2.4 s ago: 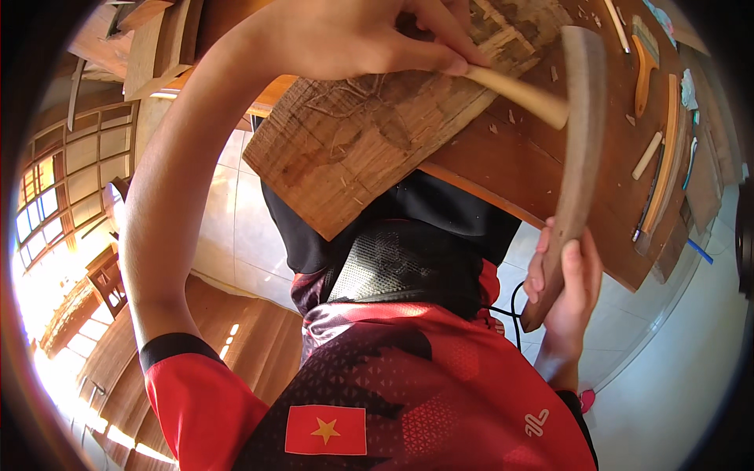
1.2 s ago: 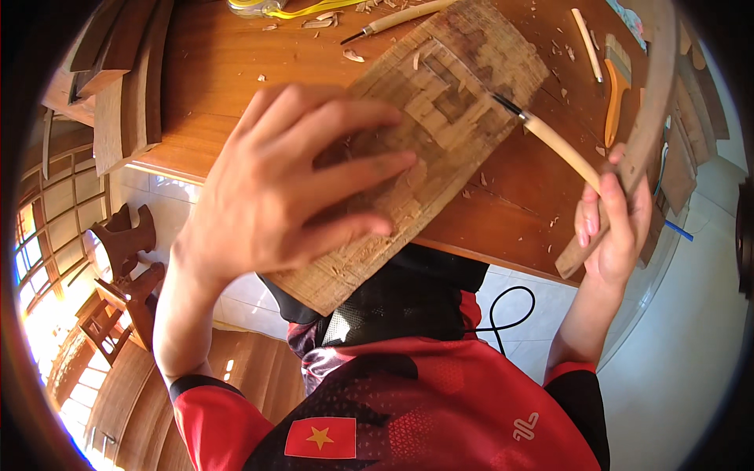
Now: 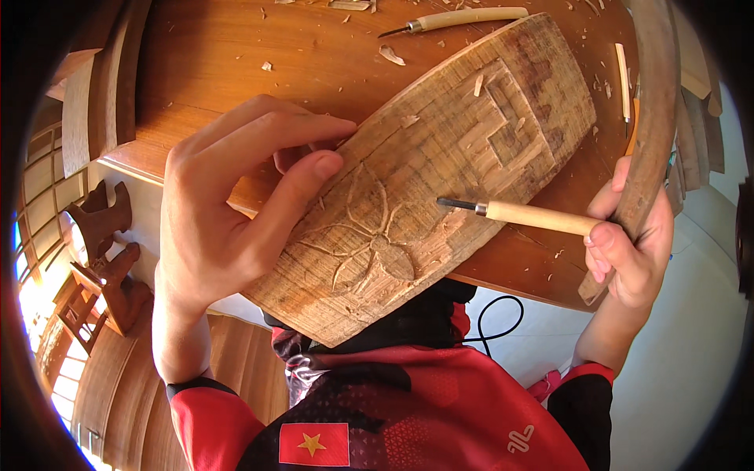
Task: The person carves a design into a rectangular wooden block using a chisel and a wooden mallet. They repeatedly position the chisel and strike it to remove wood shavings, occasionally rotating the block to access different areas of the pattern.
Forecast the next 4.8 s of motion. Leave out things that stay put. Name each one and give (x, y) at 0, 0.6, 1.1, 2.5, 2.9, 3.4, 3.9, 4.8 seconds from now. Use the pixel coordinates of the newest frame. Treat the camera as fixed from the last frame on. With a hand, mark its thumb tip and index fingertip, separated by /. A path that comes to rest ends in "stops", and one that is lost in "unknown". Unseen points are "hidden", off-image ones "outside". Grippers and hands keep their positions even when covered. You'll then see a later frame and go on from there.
carved rectangular wooden block: (430, 177) (447, 182) stops
long wooden mallet stick: (654, 141) (670, 158) (655, 174) (672, 191) (685, 210) (687, 219) (682, 222) (582, 282)
wood-handled chisel with narrow dark blade: (521, 214) (557, 212) (530, 218) (536, 210) (547, 223) (550, 224) (555, 235) (543, 236)
left hand: (315, 159)/(334, 129) (337, 219)/(410, 185) (359, 254)/(414, 207) (490, 181)/(521, 174) (494, 232)/(539, 209) (494, 227)/(535, 212) (487, 224)/(533, 215) (505, 227)/(531, 213)
right hand: (592, 224)/(615, 173) (621, 219)/(637, 182) (602, 228)/(618, 186) (603, 223)/(628, 192) (613, 234)/(637, 198) (616, 236)/(637, 195) (633, 260)/(631, 208) (542, 326)/(539, 306)

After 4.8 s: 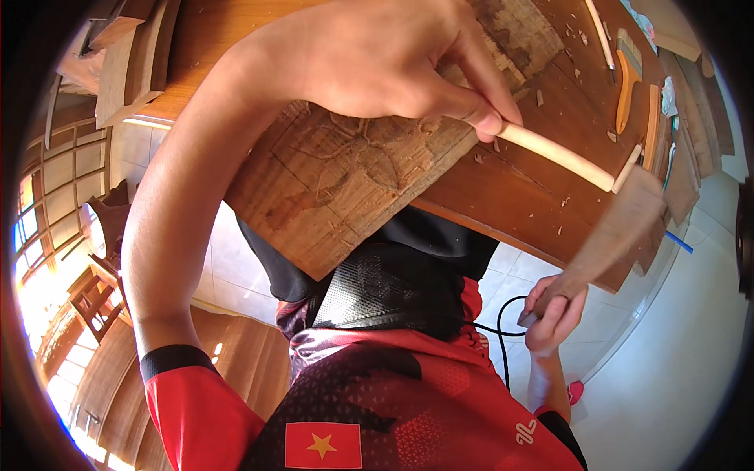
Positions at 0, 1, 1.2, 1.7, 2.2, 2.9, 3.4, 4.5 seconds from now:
long wooden mallet stick: (601, 247) (585, 261) (592, 271) (590, 270) (602, 273) (580, 251) (575, 251) (588, 244)
left hand: (491, 129)/(520, 126) (480, 129)/(509, 132) (490, 130)/(521, 133) (489, 131)/(508, 128) (494, 132)/(518, 132) (497, 133)/(517, 126) (500, 128)/(511, 129) (492, 134)/(497, 117)
right hand: (563, 297)/(558, 279) (543, 306)/(539, 286) (543, 312)/(540, 291) (543, 312)/(540, 293) (551, 307)/(547, 286) (544, 299)/(540, 280) (546, 299)/(539, 282) (577, 290)/(543, 286)

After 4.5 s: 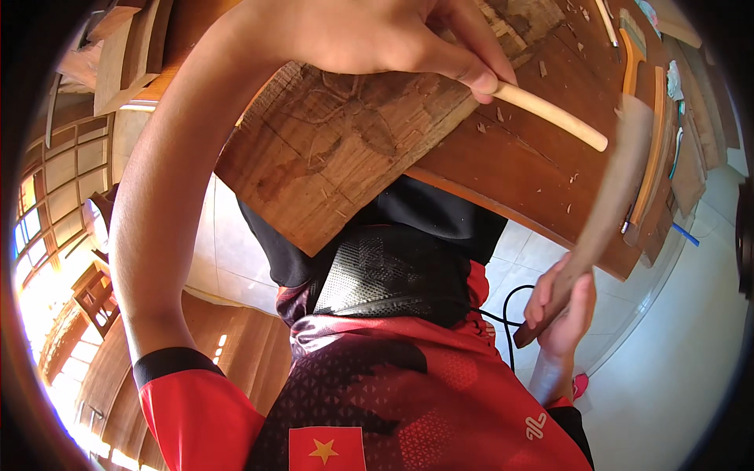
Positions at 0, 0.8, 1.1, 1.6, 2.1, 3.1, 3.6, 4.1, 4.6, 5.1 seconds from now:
long wooden mallet stick: (601, 224) (593, 210) (629, 210) (605, 185) (617, 125) (594, 98) (596, 105) stops
wood-handled chisel with narrow dark blade: (530, 102) (526, 71) (529, 77) (524, 55) (493, 32) outside outside outside outside outside
left hand: (499, 96)/(504, 83) (495, 76)/(504, 63) (498, 76)/(510, 67) (489, 65)/(498, 50) outside (364, 39)/(384, 25) (323, 25)/(341, 14) (329, 33)/(340, 16) (321, 29)/(331, 21) (320, 50)/(332, 44)
right hand: (591, 273)/(555, 269) (598, 269)/(560, 263) (613, 262)/(575, 253) (608, 244)/(570, 243) (614, 194)/(607, 192) (593, 120)/(610, 112) (449, 80)/(467, 70) (495, 70)/(506, 56) (471, 129)/(445, 71) (547, 102)/(555, 83)

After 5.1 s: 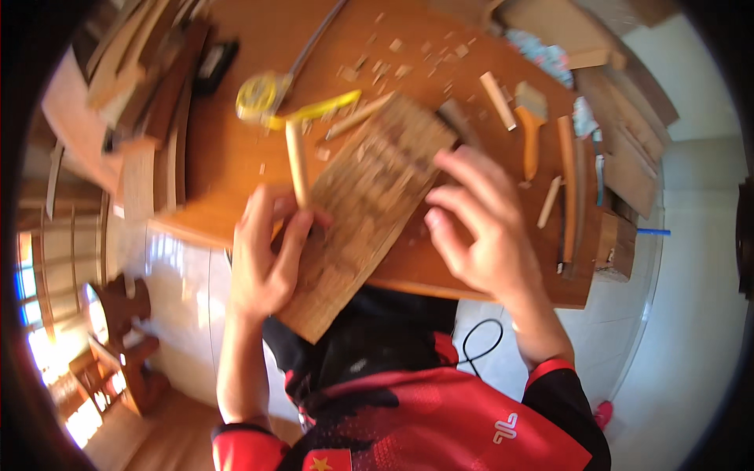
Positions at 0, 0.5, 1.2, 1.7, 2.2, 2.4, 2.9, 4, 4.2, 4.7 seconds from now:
wood-handled chisel with narrow dark blade: (298, 177) (310, 170) (280, 157) (263, 159) (271, 155) (273, 149) (269, 160) stops
pale wood-handled carving chisel: (353, 119) (353, 119) (353, 119) (353, 119) (353, 119) (353, 119) (358, 117) (372, 138) (399, 146) (404, 148)
left hand: (302, 213)/(307, 207) (299, 200)/(302, 190) (285, 184)/(287, 176) (271, 179)/(275, 170) (259, 170)/(253, 170) (262, 163)/(250, 160) (335, 135)/(330, 127) (373, 181)/(365, 166) (384, 180)/(379, 165) (388, 181)/(384, 164)
right hand: (440, 213)/(443, 198) (472, 216)/(493, 183) (465, 209)/(492, 173) (475, 206)/(496, 171) (511, 117)/(516, 100) (504, 123)/(511, 107) (486, 130)/(488, 105) (485, 196)/(498, 169) (485, 190)/(498, 163) (487, 189)/(500, 161)

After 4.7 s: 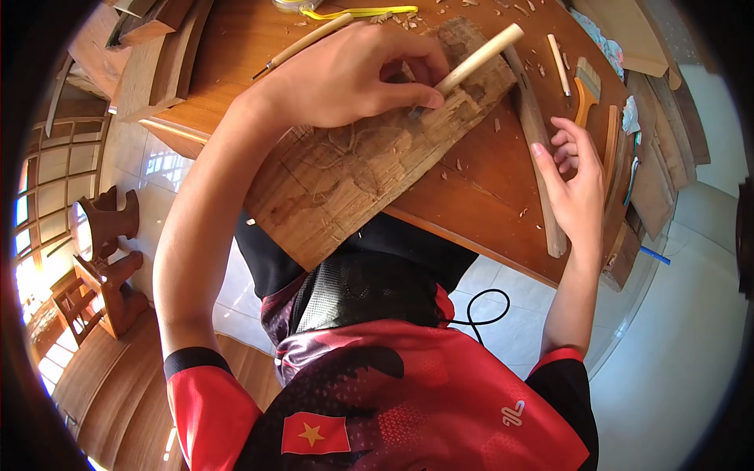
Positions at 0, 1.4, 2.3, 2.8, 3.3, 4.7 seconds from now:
long wooden mallet stick: (538, 144) (581, 136) (582, 129) (565, 137) (568, 134) (571, 140)
pale wood-handled carving chisel: (468, 68) (469, 77) (468, 80) (461, 78) (458, 81) (465, 82)
left hand: (440, 99)/(438, 82) (443, 109)/(446, 90) (440, 108)/(450, 86) (436, 110)/(445, 87) (436, 112)/(440, 91) (470, 95)/(456, 85)
right hand: (535, 147)/(553, 123) (588, 166)/(574, 139) (592, 143)/(565, 123) (586, 133)/(560, 117) (579, 131)/(551, 117) (579, 128)/(551, 120)

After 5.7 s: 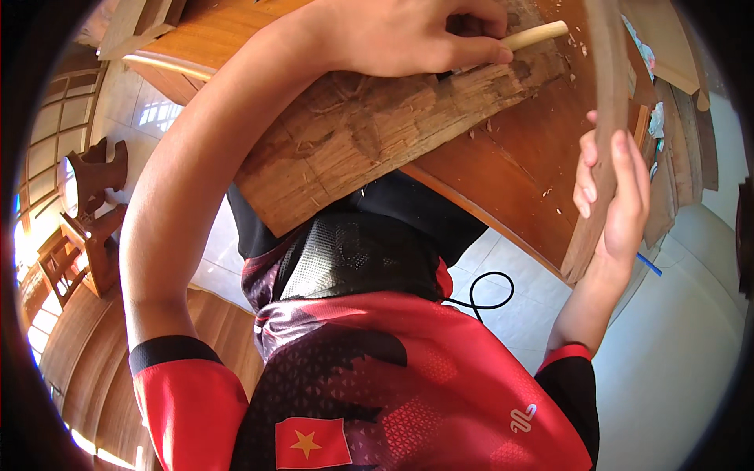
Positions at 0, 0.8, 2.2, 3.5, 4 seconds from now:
carved rectangular wooden block: (389, 108) (389, 108) (387, 109) (410, 98) (410, 94)
long wooden mallet stick: (611, 124) (597, 124) (476, 43) (426, 41) (467, 44)
pale wood-handled carving chisel: (509, 44) (492, 16) (268, 14) (287, 53) (313, 31)
left hand: (502, 52)/(492, 41) (494, 35)/(459, 34) (285, 15)/(286, 43) (305, 66)/(303, 74) (332, 42)/(327, 53)
right hand: (614, 132)/(580, 114) (610, 127)/(570, 110) (435, 98)/(472, 85) (423, 107)/(464, 84) (441, 96)/(484, 73)

